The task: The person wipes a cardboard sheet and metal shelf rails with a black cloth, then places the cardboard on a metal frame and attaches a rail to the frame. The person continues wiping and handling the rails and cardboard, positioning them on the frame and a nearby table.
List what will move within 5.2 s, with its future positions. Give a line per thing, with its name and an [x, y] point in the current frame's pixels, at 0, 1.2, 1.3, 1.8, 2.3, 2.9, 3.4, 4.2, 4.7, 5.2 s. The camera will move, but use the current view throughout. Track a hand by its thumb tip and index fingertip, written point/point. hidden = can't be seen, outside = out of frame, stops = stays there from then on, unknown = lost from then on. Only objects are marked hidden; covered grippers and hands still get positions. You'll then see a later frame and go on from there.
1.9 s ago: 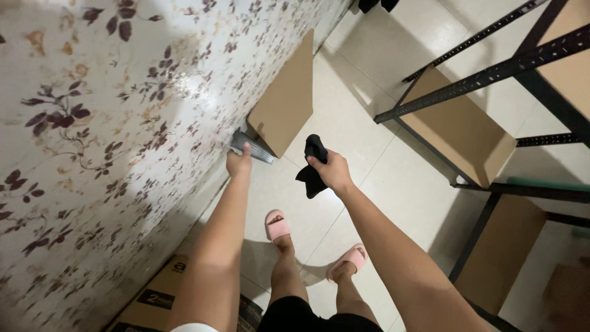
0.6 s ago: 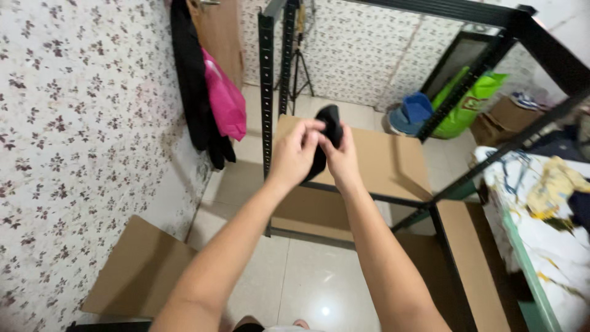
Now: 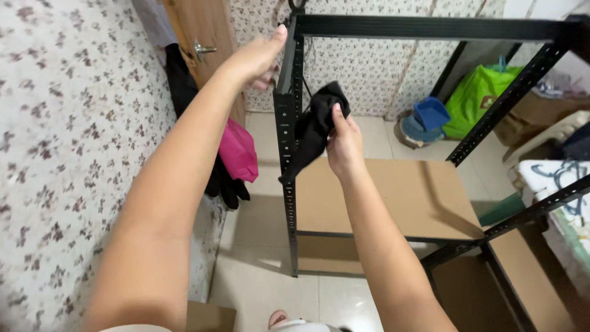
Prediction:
black cloth: [315, 124] [292, 163] [291, 155] [305, 122] [296, 117] [359, 84] [426, 171] [464, 238] [497, 210] [481, 247]
short black metal rail: [289, 57] [284, 78] [283, 77] [283, 95] [290, 70] [333, 62] [401, 134] [445, 237] [454, 256] [435, 248]
left hand: [286, 33]/[278, 46] [290, 57]/[278, 59] [291, 57]/[279, 60] [291, 70]/[283, 70] [295, 46]/[288, 40] [348, 25]/[338, 13] [408, 137]/[410, 127] [446, 244]/[466, 253] [450, 260]/[472, 288] [433, 247]/[460, 268]
right hand: [338, 113]/[327, 113] [270, 117]/[264, 124] [277, 113]/[270, 121] [273, 89]/[270, 97] [273, 78]/[272, 87] [370, 36]/[355, 37] [431, 131]/[434, 125] [471, 256]/[482, 237] [505, 216]/[511, 207] [495, 252]/[487, 230]

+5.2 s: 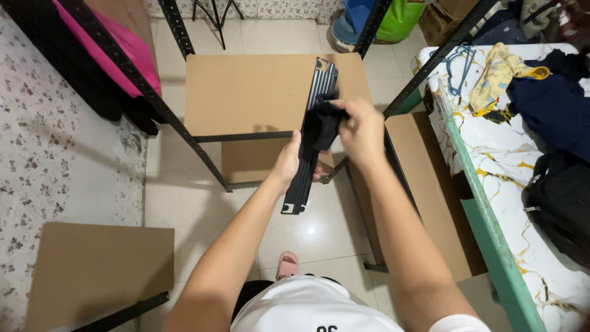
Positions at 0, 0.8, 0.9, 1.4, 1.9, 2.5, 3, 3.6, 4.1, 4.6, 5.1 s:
black cloth: [325, 122] [343, 112] [348, 93] [347, 112] [363, 97] [388, 123] [391, 130] [396, 151] [373, 182] [380, 159] [380, 181]
short black metal rail: [311, 136] [316, 150] [318, 147] [316, 156] [330, 154] [361, 150] [373, 139] [381, 147] [367, 135] [378, 137] [359, 114]
left hand: [296, 132]/[322, 148] [310, 139]/[323, 152] [311, 141]/[323, 153] [309, 146]/[322, 157] [319, 148]/[332, 162] [349, 144]/[360, 156] [367, 135]/[365, 146] [372, 139]/[381, 144] [358, 128]/[378, 136] [365, 127]/[389, 141] [347, 112]/[377, 122]
right hand: [339, 125]/[328, 104] [349, 115]/[345, 108] [356, 102]/[354, 95] [346, 119]/[344, 110] [360, 112]/[360, 105] [384, 144]/[388, 137] [389, 149]/[389, 144] [395, 164]/[395, 159] [378, 196]/[383, 185] [376, 172]/[381, 159] [389, 195]/[395, 182]

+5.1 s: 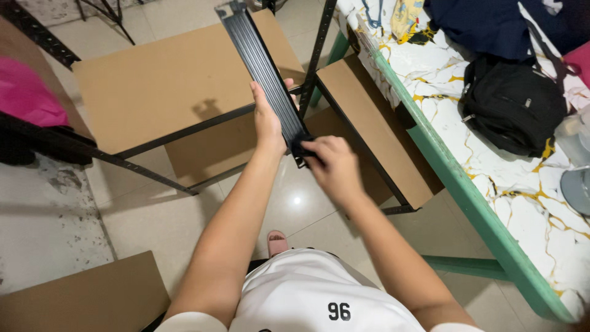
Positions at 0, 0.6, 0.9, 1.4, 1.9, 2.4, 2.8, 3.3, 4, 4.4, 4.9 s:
black cloth: [303, 147] [328, 150] [309, 162] [308, 169] [302, 66] [302, 125] [329, 79] [325, 93] [333, 124] [310, 152] [447, 173]
short black metal rail: [266, 83] [258, 87] [274, 78] [275, 65] [302, 107] [304, 126] [309, 121] [310, 119] [306, 106] [331, 149] [346, 196]
left hand: [251, 84]/[289, 86] [246, 83]/[281, 86] [263, 78]/[288, 83] [267, 65]/[291, 72] [285, 105]/[304, 114] [305, 129]/[304, 111] [308, 133]/[311, 116] [306, 125]/[308, 112] [307, 127]/[287, 97] [310, 164]/[307, 154] [325, 203]/[324, 194]
right hand: [317, 158]/[317, 143] [331, 158]/[324, 144] [320, 166]/[310, 155] [315, 163]/[307, 150] [301, 80]/[300, 67] [314, 131]/[309, 117] [335, 94]/[330, 73] [334, 101]/[330, 87] [325, 117]/[336, 122] [311, 149]/[315, 136] [441, 174]/[443, 164]

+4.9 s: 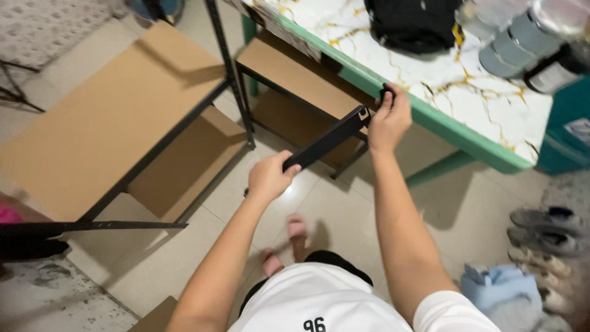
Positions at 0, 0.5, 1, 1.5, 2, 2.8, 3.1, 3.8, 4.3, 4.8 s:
black cloth: [386, 93] [432, 155] [476, 151] [436, 91] [431, 73] [425, 46] [416, 64] [265, 100] [154, 38] outside
short black metal rail: [312, 152] [430, 146] [482, 138] [485, 126] stops
black zippered bag: [413, 20] [413, 20] [413, 20] [413, 20] outside outside stops
left hand: [299, 169]/[294, 162] [403, 153]/[416, 147] [441, 154]/[459, 137] [415, 104]/[425, 80] [409, 50]/[416, 40] [406, 58]/[416, 41] [396, 76]/[395, 75] [259, 124]/[255, 116] [158, 56]/[148, 42] outside
right hand: [382, 96]/[380, 87] [426, 159]/[430, 154] [474, 153]/[473, 144] [434, 102]/[431, 74] [406, 52]/[412, 33] [425, 57]/[428, 25] [408, 74]/[404, 57] [273, 108]/[257, 95] [148, 38]/[139, 28] outside

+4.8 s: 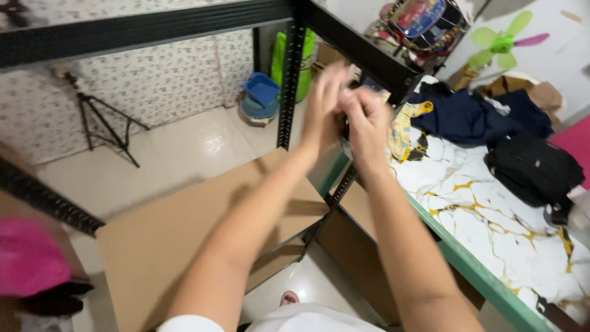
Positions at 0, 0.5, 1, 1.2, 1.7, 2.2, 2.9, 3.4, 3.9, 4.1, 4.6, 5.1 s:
black cloth: [345, 124] [347, 107] [335, 110] [337, 107] [344, 98] hidden hidden hidden hidden hidden hidden hidden
short black metal rail: [355, 48] [356, 47] [360, 44] [372, 60] [374, 57] [373, 68] [379, 65] [401, 53] [410, 53] [409, 50] [404, 57] [411, 57]
left hand: [343, 104]/[351, 78] [363, 49]/[367, 39] [368, 48]/[371, 33] [368, 53]/[373, 51] [376, 53]/[384, 51] [374, 59]/[381, 57] [381, 59]/[391, 55] [312, 10]/[312, 11] [313, 14]/[314, 20] stops
right hand: [350, 91]/[347, 101] [371, 83]/[363, 78] [342, 89]/[338, 82] [353, 67]/[348, 59] [352, 85]/[346, 78] [348, 71]/[341, 64] [342, 77]/[336, 71] [336, 15]/outside [346, 19]/[354, 23] stops

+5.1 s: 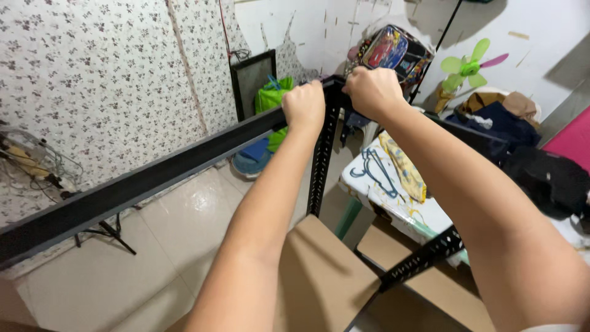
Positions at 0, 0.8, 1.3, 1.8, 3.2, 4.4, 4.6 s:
short black metal rail: [422, 122] [427, 135] [417, 132] [407, 129] [396, 133] [402, 123] [408, 122]
left hand: [315, 89]/[315, 93] [325, 103]/[320, 79] [327, 109]/[341, 48] [335, 105]/[352, 74] [414, 123]/[400, 122] [303, 86]/[302, 81] [301, 87]/[300, 83]
right hand: [347, 91]/[359, 90] [350, 105]/[368, 92] [353, 95]/[360, 93] [348, 102]/[353, 103] [340, 129]/[333, 130] [330, 90]/[342, 87] [331, 92]/[344, 90]

